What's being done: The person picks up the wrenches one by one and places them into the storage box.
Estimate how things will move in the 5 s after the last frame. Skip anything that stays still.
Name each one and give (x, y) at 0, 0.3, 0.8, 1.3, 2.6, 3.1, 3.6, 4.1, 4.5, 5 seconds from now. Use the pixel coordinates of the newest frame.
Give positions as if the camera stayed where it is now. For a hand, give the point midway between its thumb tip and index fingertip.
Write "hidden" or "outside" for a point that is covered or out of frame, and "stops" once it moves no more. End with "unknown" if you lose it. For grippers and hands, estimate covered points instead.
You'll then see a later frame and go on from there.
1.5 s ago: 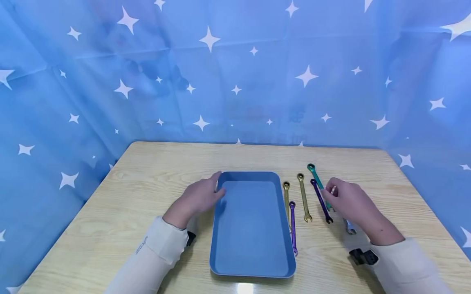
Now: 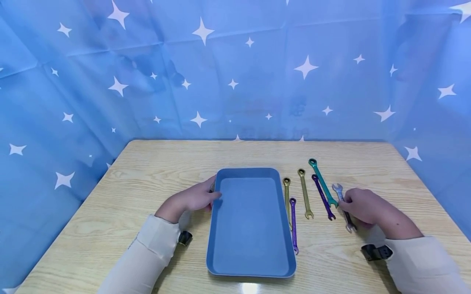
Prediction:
silver open-ended wrench: (344, 208) (345, 209) (343, 209) (344, 209) (348, 209) (349, 208) (347, 201) (341, 195) (339, 193) (331, 195)
right hand: (350, 210) (350, 212) (348, 211) (349, 213) (351, 211) (352, 210) (350, 203) (347, 195) (346, 191) (339, 194)

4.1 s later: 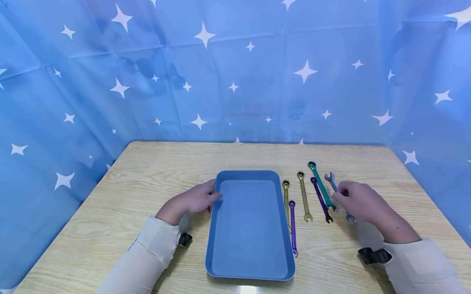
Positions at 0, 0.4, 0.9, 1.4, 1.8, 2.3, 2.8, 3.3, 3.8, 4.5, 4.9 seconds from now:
silver open-ended wrench: (340, 197) (337, 195) (330, 197) (323, 201) (320, 201) (312, 203) (304, 209) (295, 216) (290, 221) (285, 225) (279, 227)
right hand: (346, 197) (344, 194) (338, 196) (328, 201) (324, 200) (317, 204) (310, 211) (300, 218) (295, 223) (290, 228) (285, 230)

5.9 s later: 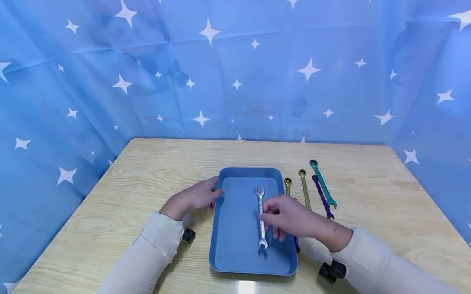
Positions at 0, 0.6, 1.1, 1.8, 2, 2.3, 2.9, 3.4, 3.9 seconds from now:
silver open-ended wrench: (261, 218) (255, 213) (249, 215) (244, 223) (242, 224) stops
right hand: (268, 221) (263, 218) (255, 223) (252, 230) (250, 232) (249, 230) stops

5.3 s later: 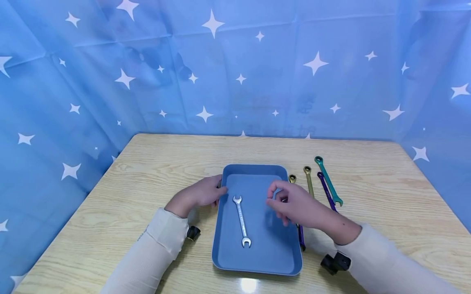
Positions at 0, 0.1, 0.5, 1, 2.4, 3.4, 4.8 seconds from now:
right hand: (273, 203) (278, 199) (295, 191) (305, 188) (318, 201) (321, 208) (323, 207)

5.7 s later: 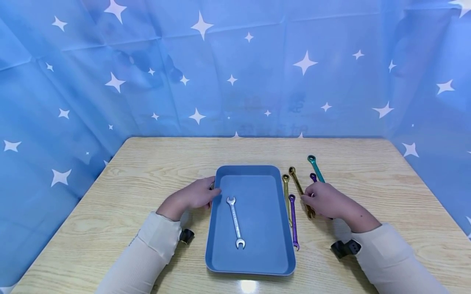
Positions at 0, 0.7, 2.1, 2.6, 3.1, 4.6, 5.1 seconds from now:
gold ratchet wrench: (301, 193) (296, 184) (280, 190) (278, 193) (274, 197) (266, 212) (265, 214)
right hand: (310, 203) (304, 196) (289, 200) (284, 198) (280, 205) (273, 222) (271, 223)

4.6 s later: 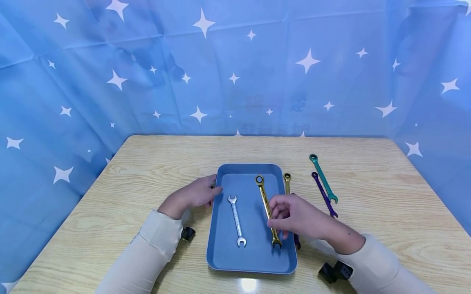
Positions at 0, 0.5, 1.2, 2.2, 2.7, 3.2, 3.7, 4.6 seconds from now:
gold ratchet wrench: (268, 212) (266, 213) (263, 216) (256, 216) (255, 217) (252, 218) (251, 219) (249, 220)
right hand: (275, 222) (272, 222) (270, 222) (264, 223) (261, 223) (258, 223) (255, 222) (263, 212)

